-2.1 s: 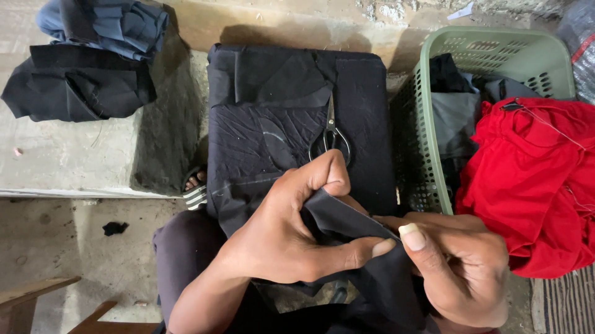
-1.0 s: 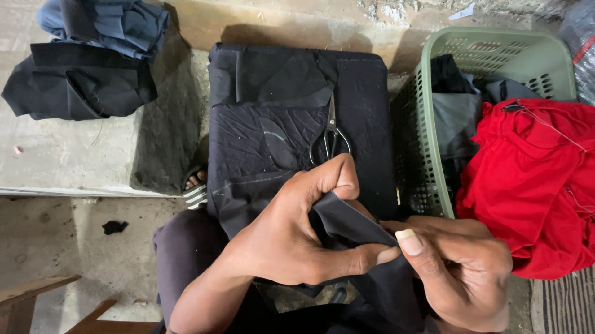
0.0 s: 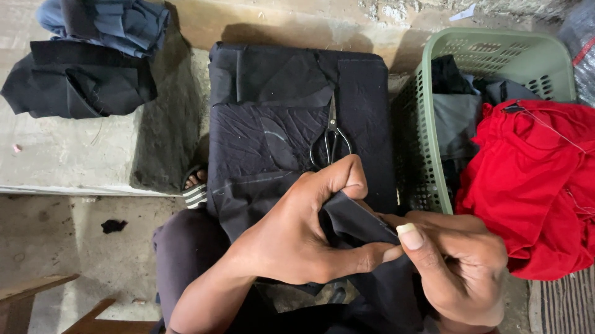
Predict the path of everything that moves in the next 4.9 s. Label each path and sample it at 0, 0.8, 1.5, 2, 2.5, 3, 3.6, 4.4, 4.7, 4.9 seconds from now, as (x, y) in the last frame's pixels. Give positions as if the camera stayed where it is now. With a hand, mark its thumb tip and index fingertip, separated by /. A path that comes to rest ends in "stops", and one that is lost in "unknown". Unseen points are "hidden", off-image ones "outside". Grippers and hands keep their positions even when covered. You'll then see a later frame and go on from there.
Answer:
dark gray fabric garment: (377, 275) (378, 275) (379, 275) (380, 271) (386, 257) (386, 255) (379, 269) (372, 265) stops
small metal thread snips: (390, 226) hidden hidden (427, 237) (475, 236) (479, 228) (424, 239) (397, 233) stops
left hand: (400, 248)/(340, 206) (398, 249)/(340, 208) (397, 249)/(340, 208) (394, 245)/(332, 204) (367, 227)/(330, 212) (376, 219)/(317, 200) (387, 244)/(313, 204) (383, 237)/(318, 199) stops
right hand: (405, 229)/(407, 261) (403, 229)/(398, 257) (401, 231)/(396, 257) (407, 257)/(397, 210) (434, 230)/(441, 225) (439, 220)/(442, 215) (442, 232)/(387, 219) (410, 232)/(389, 240) (407, 232)/(432, 267) (407, 232)/(429, 269)

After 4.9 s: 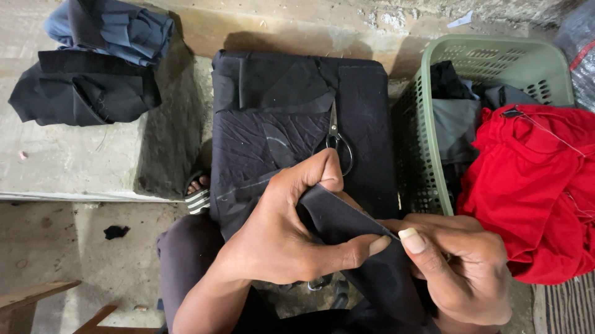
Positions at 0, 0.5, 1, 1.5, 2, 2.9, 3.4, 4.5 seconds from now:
right hand: (408, 234)/(430, 271) (406, 234)/(431, 271) (403, 236)/(386, 244) (406, 232)/(427, 270) (403, 232)/(417, 265) (401, 235)/(384, 243) (416, 229)/(410, 259) (401, 230)/(388, 246)

